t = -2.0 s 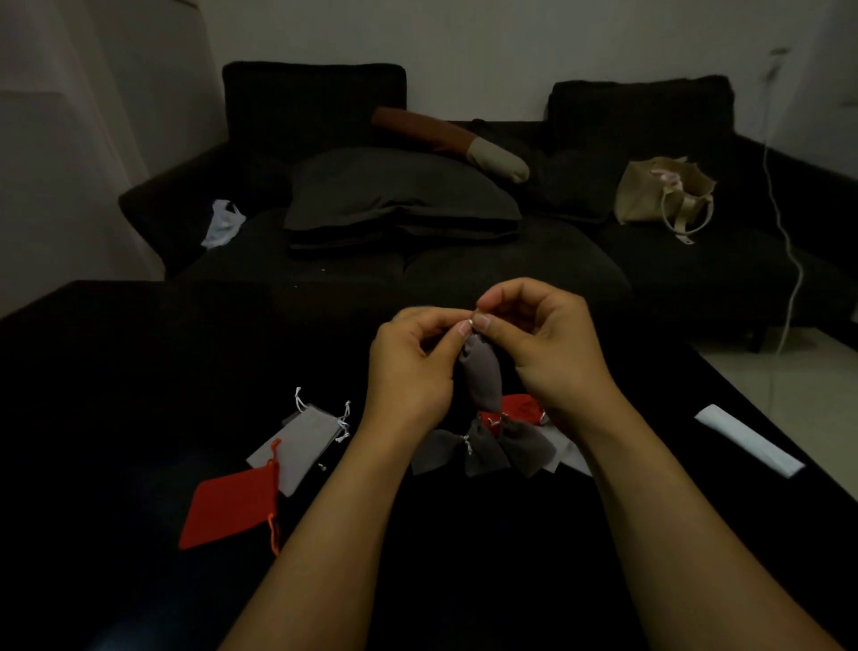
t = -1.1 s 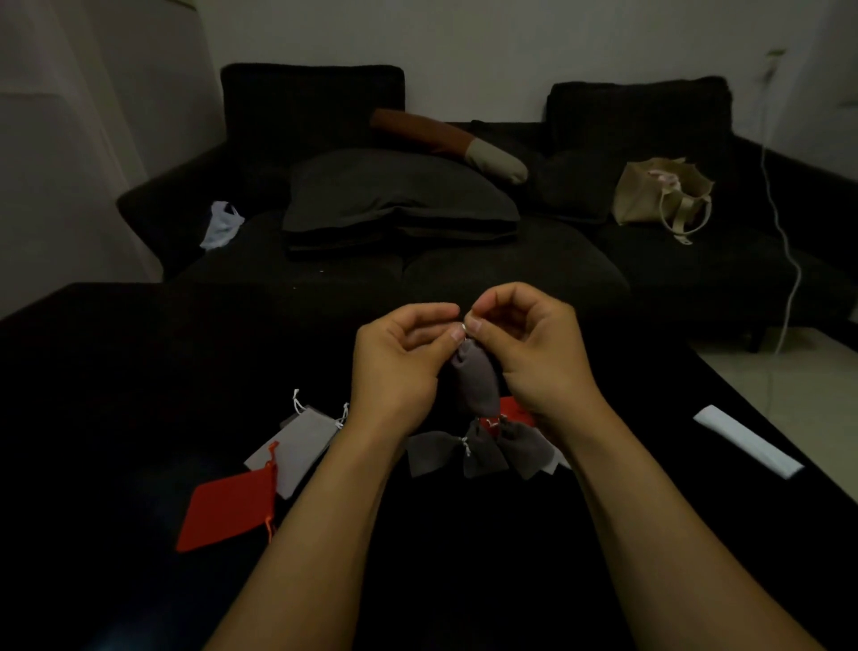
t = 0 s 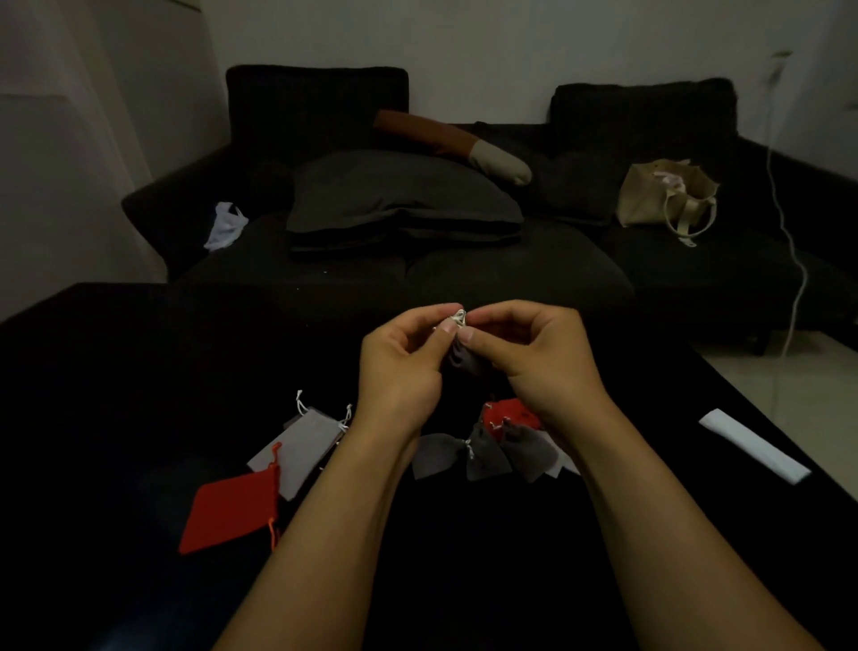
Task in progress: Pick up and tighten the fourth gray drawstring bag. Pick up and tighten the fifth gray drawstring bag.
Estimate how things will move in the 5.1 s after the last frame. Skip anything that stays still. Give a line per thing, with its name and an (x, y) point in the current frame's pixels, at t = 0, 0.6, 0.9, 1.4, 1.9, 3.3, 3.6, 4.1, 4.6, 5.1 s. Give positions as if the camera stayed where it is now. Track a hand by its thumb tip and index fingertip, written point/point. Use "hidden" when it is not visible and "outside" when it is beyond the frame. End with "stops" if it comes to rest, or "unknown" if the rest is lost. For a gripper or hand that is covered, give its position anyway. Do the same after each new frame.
dark gray drawstring bag: (464, 360) (467, 364) (474, 365) (464, 380) (473, 378) (449, 369) (462, 368) (445, 417) (428, 394) (428, 394)
red drawstring bag: (231, 510) (231, 510) (231, 510) (231, 510) (231, 510) (231, 510) (231, 510) (231, 510) (256, 513) (237, 501)
left hand: (453, 324)/(464, 306) (458, 327)/(453, 307) (457, 329)/(454, 308) (455, 330)/(450, 311) (460, 329)/(456, 312) (437, 331)/(451, 316) (431, 335)/(446, 318) (415, 378)/(419, 355) (310, 473)/(283, 445) (268, 476)/(282, 441)
right hand: (463, 335)/(463, 322) (466, 333)/(458, 328) (469, 332)/(459, 331) (464, 340)/(455, 335) (466, 337)/(452, 340) (485, 333)/(478, 332) (488, 326)/(480, 325) (442, 376)/(443, 390) (344, 447)/(345, 421) (343, 419)/(348, 425)

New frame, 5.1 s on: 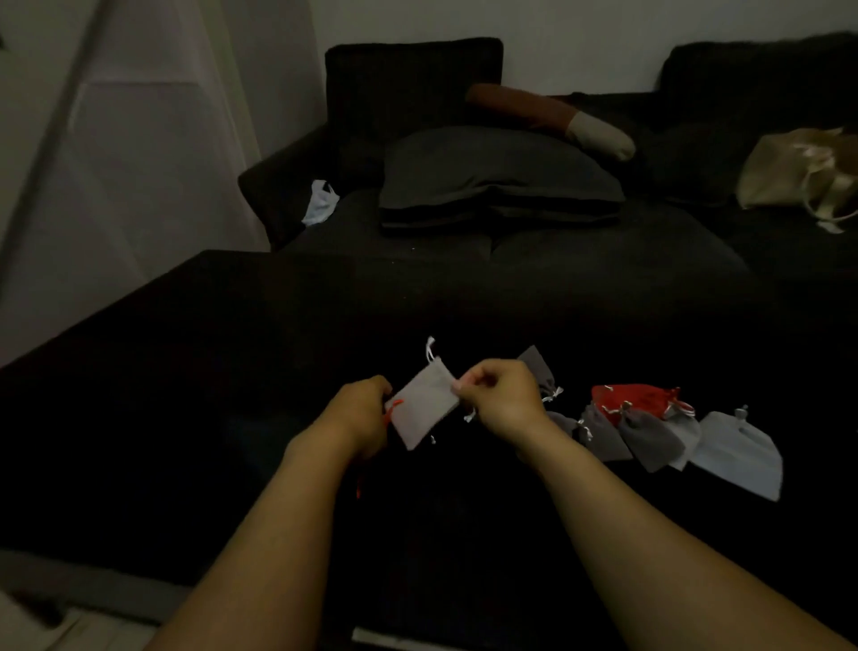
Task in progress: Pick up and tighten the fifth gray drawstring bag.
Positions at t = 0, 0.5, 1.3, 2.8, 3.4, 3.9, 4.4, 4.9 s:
dark gray drawstring bag: hidden (439, 392) (558, 324) (601, 320) (599, 321) (582, 375) (607, 390) (619, 377)
whitish light gray drawstring bag: (422, 401) (412, 428) (380, 427) stops
red drawstring bag: (365, 450) (300, 444) stops
left hand: (385, 431)/(395, 401) (403, 433)/(393, 377) (575, 317)/(580, 290) (522, 265)/(566, 280) (541, 269)/(572, 285) (592, 270)/(612, 302) (575, 282)/(640, 305) (589, 294)/(620, 317)
right hand: (455, 387)/(460, 392) (444, 418)/(443, 387) (571, 314)/(559, 321) (680, 249)/(666, 266) (643, 249)/(615, 262) (622, 284)/(606, 280) (613, 291)/(603, 281) (620, 297)/(615, 287)

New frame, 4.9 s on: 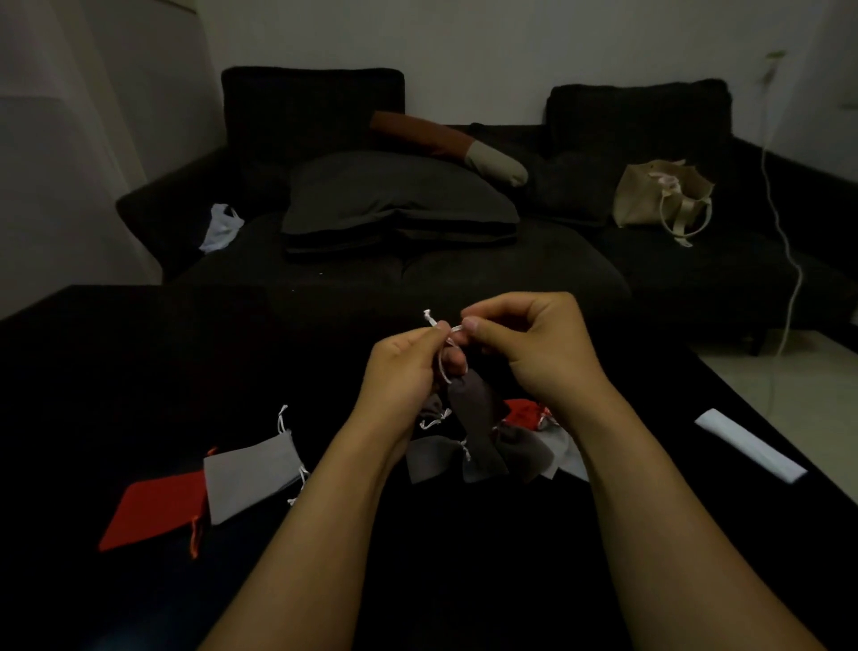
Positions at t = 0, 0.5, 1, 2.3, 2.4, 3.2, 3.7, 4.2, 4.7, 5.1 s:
dark gray drawstring bag: (473, 401) (470, 395) (466, 389) (464, 366) (463, 375) (458, 423) (432, 382) (425, 425) (423, 384) (428, 390)
left hand: (445, 322)/(471, 343) (453, 326)/(466, 329) (453, 338)/(448, 317) (409, 313)/(412, 323) (416, 315)/(420, 329) (447, 384)/(447, 391) (434, 339)/(450, 341) (442, 377)/(456, 377) (442, 338)/(465, 345) (442, 344)/(468, 348)
right hand: (468, 324)/(463, 315) (453, 360)/(451, 325) (465, 354)/(462, 325) (504, 297)/(519, 314) (491, 298)/(503, 315) (463, 380)/(471, 390) (458, 348)/(456, 344) (453, 382)/(446, 376) (453, 337)/(453, 350) (456, 332)/(461, 344)

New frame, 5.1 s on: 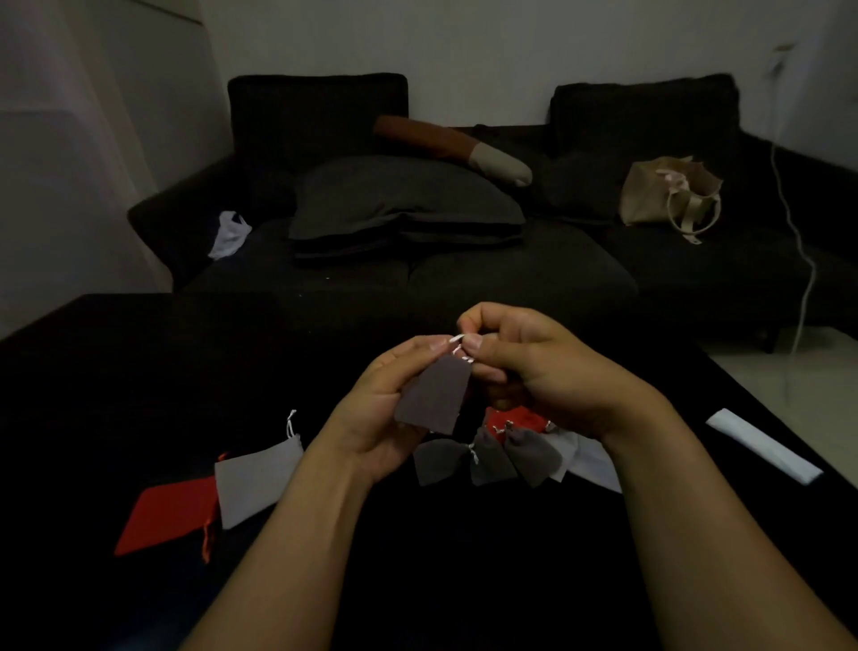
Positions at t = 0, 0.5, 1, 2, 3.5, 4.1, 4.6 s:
dark gray drawstring bag: (434, 393) (448, 394) (444, 453) (458, 397) (465, 409) (471, 378) (456, 378)
left hand: (448, 348)/(474, 351) (450, 351)/(442, 330) (465, 411)/(449, 371) (459, 344)/(460, 340) (476, 369)/(486, 360) (442, 338)/(449, 341) (427, 341)/(437, 343)
right hand: (462, 336)/(467, 348) (483, 351)/(474, 357) (453, 393)/(441, 381) (463, 360)/(461, 353) (466, 357)/(482, 376) (479, 328)/(480, 349) (474, 328)/(474, 355)

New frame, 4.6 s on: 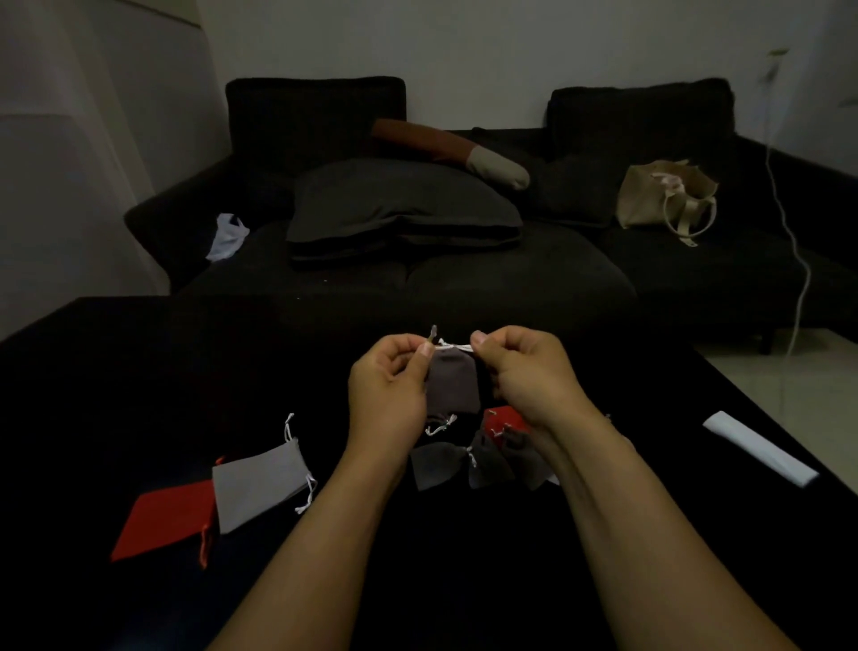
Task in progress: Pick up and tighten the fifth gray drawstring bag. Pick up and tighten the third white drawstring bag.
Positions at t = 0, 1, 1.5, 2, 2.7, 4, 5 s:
dark gray drawstring bag: (453, 383) hidden hidden (449, 443) stops
whitish light gray drawstring bag: (259, 485) (289, 478) (388, 401) (469, 392) (476, 398) (479, 478) (473, 431)
left hand: (424, 345)/(434, 347) (314, 432)/(318, 430) (342, 326)/(391, 339) (347, 319)/(365, 355) (414, 328)/(433, 300) (471, 366)/(485, 398) (449, 367)/(449, 351)
right hand: (471, 333)/(470, 360) (337, 460)/(349, 448) (431, 342)/(408, 385) (540, 308)/(571, 344) (510, 319)/(490, 307) (473, 351)/(460, 368) (457, 374)/(455, 386)

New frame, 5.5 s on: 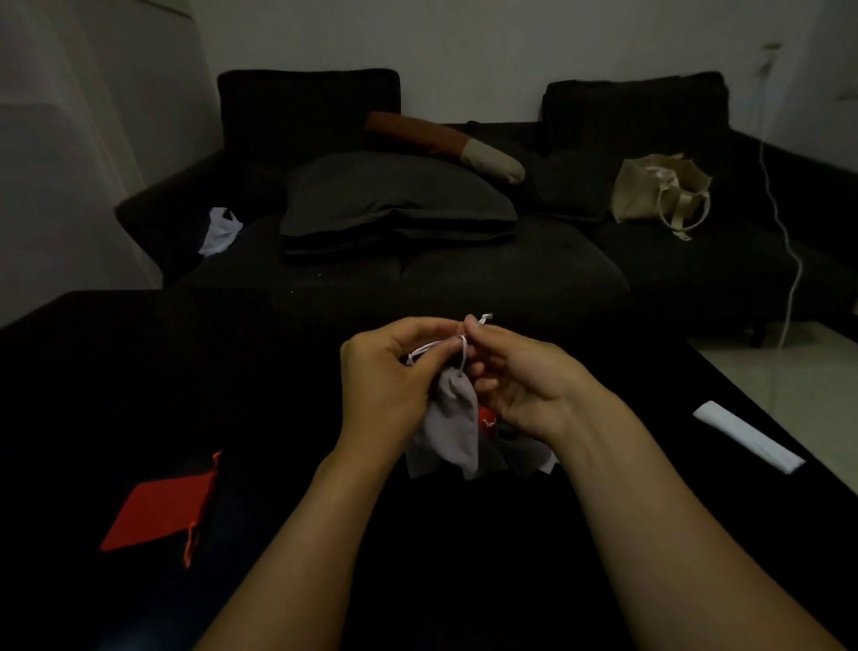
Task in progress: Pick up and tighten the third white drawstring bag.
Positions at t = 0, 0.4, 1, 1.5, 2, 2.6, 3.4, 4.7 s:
whitish light gray drawstring bag: (452, 420) (466, 358) (433, 385) (466, 399) (453, 430) (438, 408) (459, 423) (430, 424)
left hand: (450, 342)/(453, 321) (390, 319)/(408, 333) (389, 311)/(410, 331) (452, 376)/(445, 353) (445, 362)/(444, 386) (443, 344)/(454, 347) (442, 336)/(460, 356) (444, 339)/(448, 355)
right hand: (462, 322)/(455, 334) (531, 297)/(523, 310) (451, 356)/(474, 378) (463, 340)/(469, 371) (461, 369)/(473, 386) (452, 349)/(463, 374) (454, 344)/(449, 345) (459, 335)/(443, 339)

